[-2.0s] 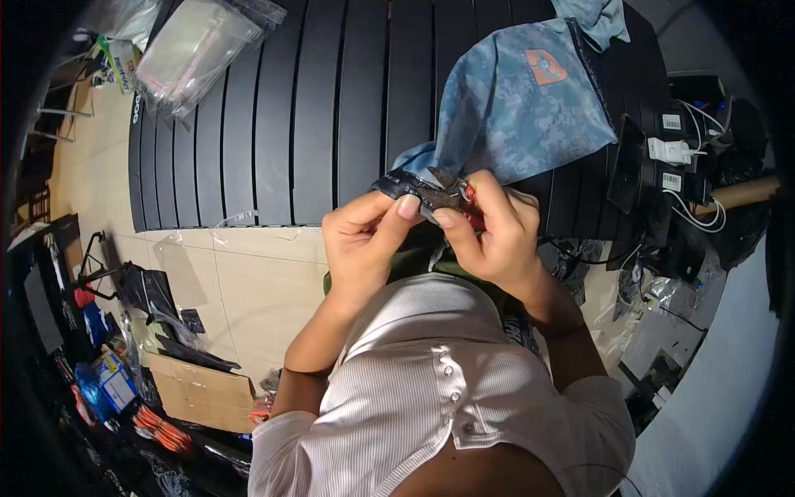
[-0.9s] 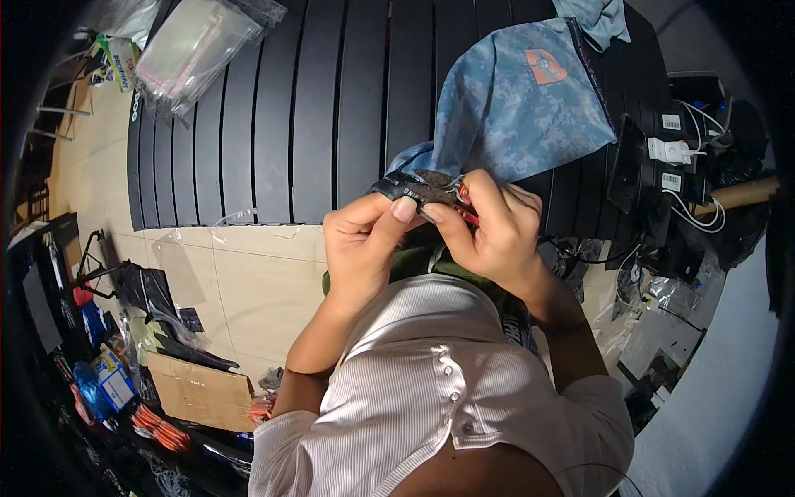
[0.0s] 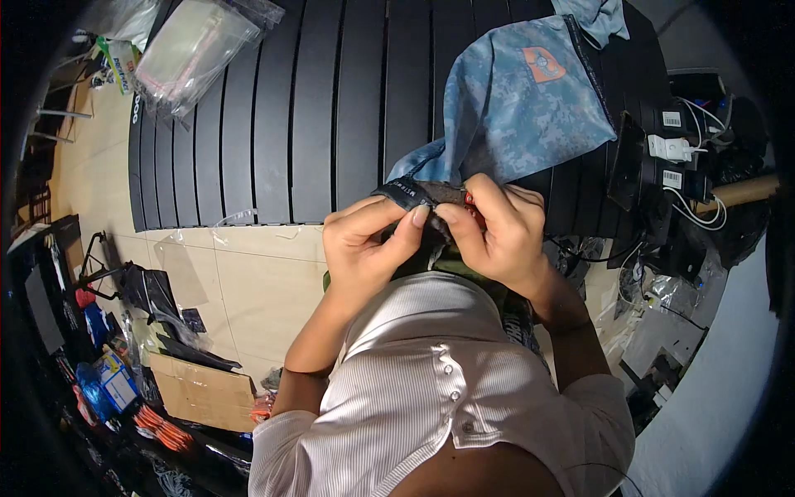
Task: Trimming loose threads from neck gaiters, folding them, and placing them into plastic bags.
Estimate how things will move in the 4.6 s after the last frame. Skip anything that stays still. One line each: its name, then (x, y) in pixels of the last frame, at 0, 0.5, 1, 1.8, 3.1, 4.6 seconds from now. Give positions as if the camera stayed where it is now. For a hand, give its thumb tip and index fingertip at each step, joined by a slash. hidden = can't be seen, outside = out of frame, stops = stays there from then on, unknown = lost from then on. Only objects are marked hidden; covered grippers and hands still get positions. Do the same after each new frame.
camouflage neck gaiter with pale blue inside: (512, 109) (463, 112) (471, 107) (392, 222) (411, 93) (413, 149)
red thread snips: (460, 199) (510, 236) (597, 117) (652, 188) (627, 121) (599, 104)
left hand: (419, 208)/(418, 204) (327, 131)/(307, 101) (356, 148)/(360, 170) (101, 254)/(113, 216) (196, 171)/(210, 141) (268, 155)/(295, 153)
right hand: (443, 206)/(470, 204) (510, 255)/(486, 246) (581, 108)/(600, 101) (612, 207)/(614, 169) (627, 125)/(622, 129) (599, 124)/(601, 115)

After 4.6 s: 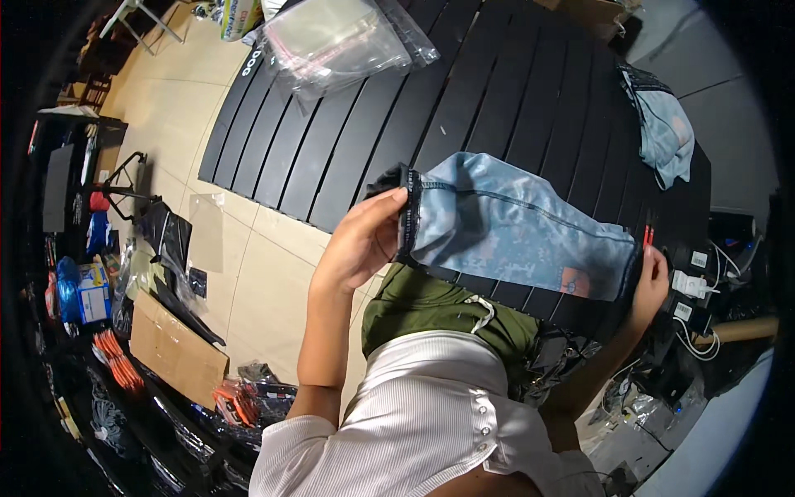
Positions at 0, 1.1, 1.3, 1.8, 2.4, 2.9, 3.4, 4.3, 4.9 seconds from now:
camouflage neck gaiter with pale blue inside: (503, 230) (523, 233) (527, 229) (535, 215) (531, 215) (534, 232) (519, 220) (495, 186) (570, 293)
red thread snips: (648, 236) (666, 232) (642, 239) (521, 257) (519, 254) (602, 258) (651, 244) (649, 233) (648, 248)
left hand: (397, 185)/(419, 195) (476, 245)/(477, 222) (482, 244)/(483, 224) (493, 247)/(494, 229) (487, 255)/(488, 235) (444, 219)/(443, 200) (325, 140)/(339, 130) (340, 176)/(341, 182) (176, 188)/(195, 160)
right hand: (643, 253)/(646, 246) (675, 232)/(672, 221) (649, 241)/(639, 229) (507, 266)/(523, 255) (506, 257)/(520, 266) (592, 245)/(594, 258) (637, 238)/(639, 241) (652, 239)/(656, 245) (721, 299)/(718, 273)

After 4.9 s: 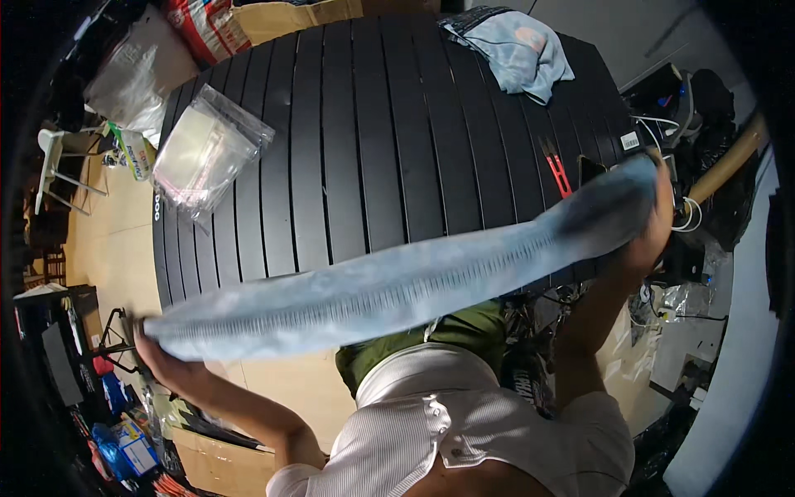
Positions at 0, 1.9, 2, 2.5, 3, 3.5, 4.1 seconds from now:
camouflage neck gaiter with pale blue inside: (397, 288) (398, 183) (394, 162) (411, 215) (421, 250) (426, 248) (415, 241)
left hand: (142, 336)/(146, 311) (350, 159)/(350, 138) (335, 153)/(334, 134) (187, 231)/(200, 222) (277, 232)/(264, 212) (196, 288)/(199, 250) (242, 265)/(233, 231)
right hand: (652, 166)/(632, 143) (337, 121)/(318, 126) (340, 122)/(322, 126) (558, 240)/(532, 212) (496, 231)/(494, 202) (591, 196)/(569, 191) (551, 232)/(539, 216)

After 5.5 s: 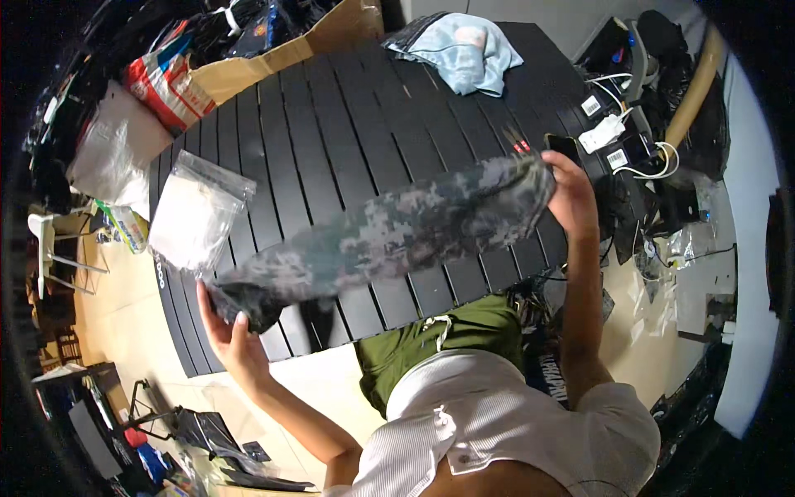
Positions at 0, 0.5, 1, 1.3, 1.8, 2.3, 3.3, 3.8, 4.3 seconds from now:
camouflage neck gaiter with pale blue inside: (385, 236) (383, 237) (361, 235) (319, 176) (325, 154) (390, 278) (394, 253) (383, 266) (393, 267)
left hand: (246, 314)/(204, 282) (290, 302)/(270, 274) (223, 291)/(207, 272) (178, 283)/(137, 235) (155, 282)/(141, 242) (181, 273)/(195, 249) (261, 287)/(262, 294) (242, 305)/(242, 303) (276, 299)/(278, 316)
right hand: (554, 176)/(544, 165) (502, 207)/(499, 186) (562, 132)/(557, 123) (625, 114)/(612, 72) (608, 121)/(601, 97) (576, 133)/(564, 115) (509, 175)/(504, 166) (541, 174)/(534, 169) (518, 208)/(515, 187)

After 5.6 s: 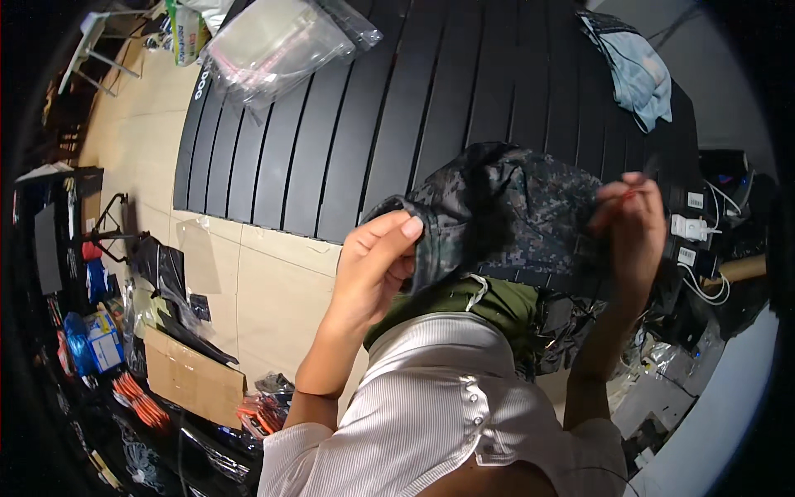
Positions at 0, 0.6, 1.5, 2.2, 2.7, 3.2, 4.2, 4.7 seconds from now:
camouflage neck gaiter with pale blue inside: (497, 214) (510, 213) (513, 209) (519, 209) (526, 206) (530, 205) stops
red thread snips: (636, 186) (530, 258) (522, 259) (518, 260) (524, 258) (544, 262) (539, 261) (533, 263)
left hand: (410, 219)/(422, 232) (447, 249)/(459, 265) (465, 240)/(477, 245) (487, 227)/(478, 252) (487, 220)/(488, 243) (492, 237)/(495, 226) (498, 262)/(502, 236) (503, 263)/(507, 236)
right hand: (632, 198)/(625, 173) (529, 259)/(523, 253) (502, 282)/(530, 244) (512, 275)/(540, 260) (519, 269)/(545, 255) (520, 269)/(549, 267) (518, 271)/(544, 270) (513, 269)/(542, 271)

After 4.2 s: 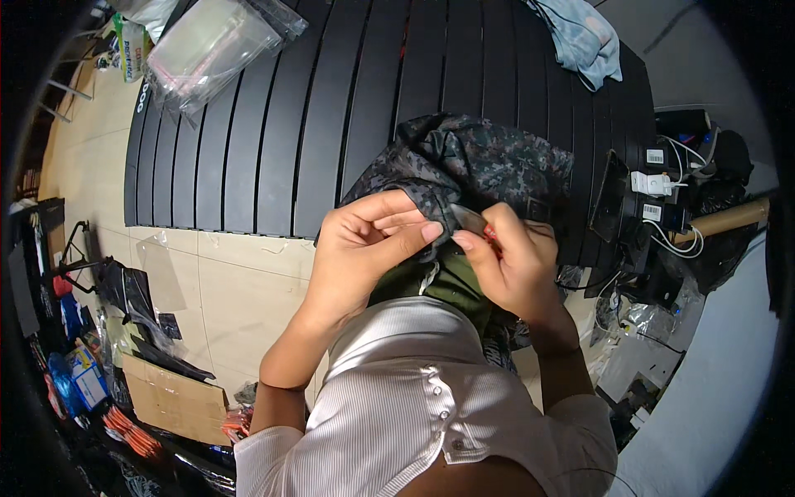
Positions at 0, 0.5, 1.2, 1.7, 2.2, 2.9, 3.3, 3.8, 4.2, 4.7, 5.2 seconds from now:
camouflage neck gaiter with pale blue inside: (457, 168) (462, 166) (461, 167) (464, 164) (458, 162) (461, 162) (455, 180) (426, 182) (422, 173) (417, 162) (402, 158)
red thread snips: (479, 226) (473, 229) (493, 231) (476, 226) (462, 222) (478, 222) (613, 162) (587, 183) (579, 166) (594, 190) (603, 179)
left hand: (430, 231)/(431, 203) (433, 231)/(434, 202) (412, 224)/(410, 181) (419, 219)/(420, 183) (414, 234)/(416, 189) (409, 239)/(414, 186) (303, 184)/(339, 162) (213, 197)/(219, 178) (354, 158)/(349, 126) (525, 200)/(508, 206) (505, 238)/(524, 205)
right hand: (454, 238)/(484, 235) (449, 237)/(482, 235) (462, 245)/(499, 230) (451, 245)/(491, 225) (455, 249)/(486, 217) (457, 242)/(493, 218) (598, 158)/(595, 177) (561, 183)/(570, 189) (546, 161)/(567, 171) (547, 216)/(584, 208) (554, 207)/(591, 197)

